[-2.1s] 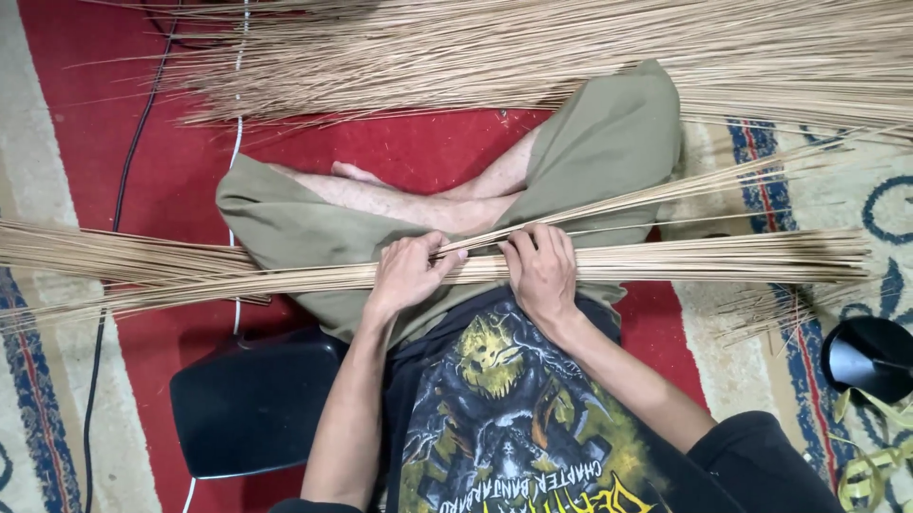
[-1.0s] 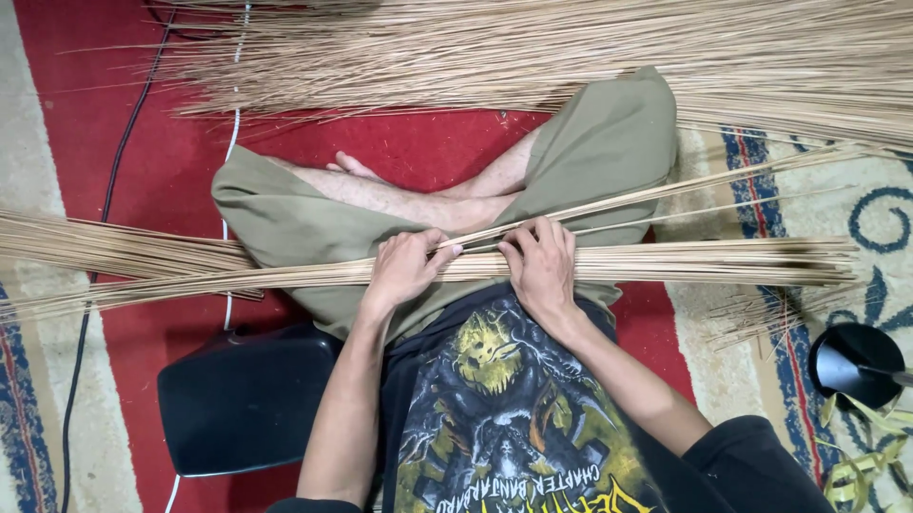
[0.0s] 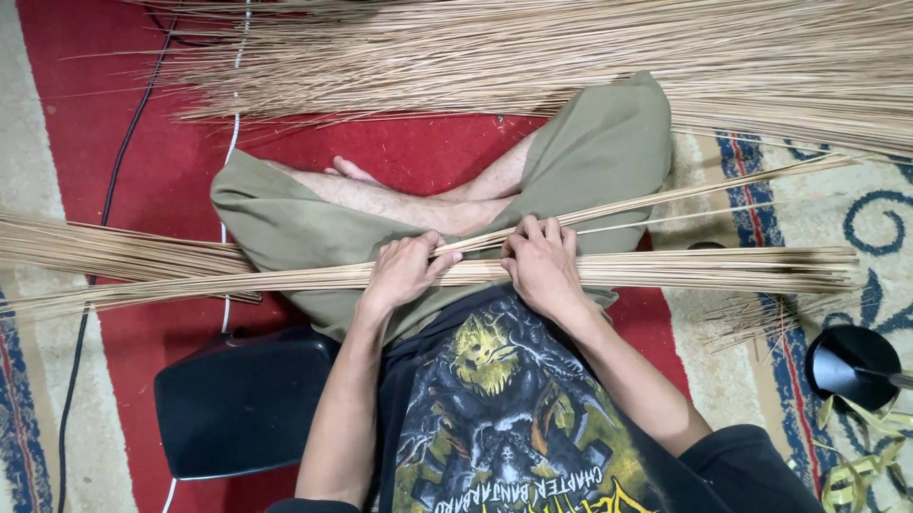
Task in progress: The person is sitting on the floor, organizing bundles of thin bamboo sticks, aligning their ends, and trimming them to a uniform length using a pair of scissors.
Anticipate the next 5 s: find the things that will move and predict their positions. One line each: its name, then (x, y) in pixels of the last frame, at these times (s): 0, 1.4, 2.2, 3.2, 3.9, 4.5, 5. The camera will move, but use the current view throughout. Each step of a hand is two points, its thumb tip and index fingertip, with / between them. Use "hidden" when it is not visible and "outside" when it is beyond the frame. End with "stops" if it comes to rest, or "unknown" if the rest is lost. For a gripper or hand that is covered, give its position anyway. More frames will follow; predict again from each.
right hand: (502, 264)/(509, 262) (493, 252)/(509, 256) (499, 244)/(507, 244) (506, 249)/(511, 248) (505, 253)/(513, 255) (501, 252)/(510, 256) (494, 252)/(509, 254)

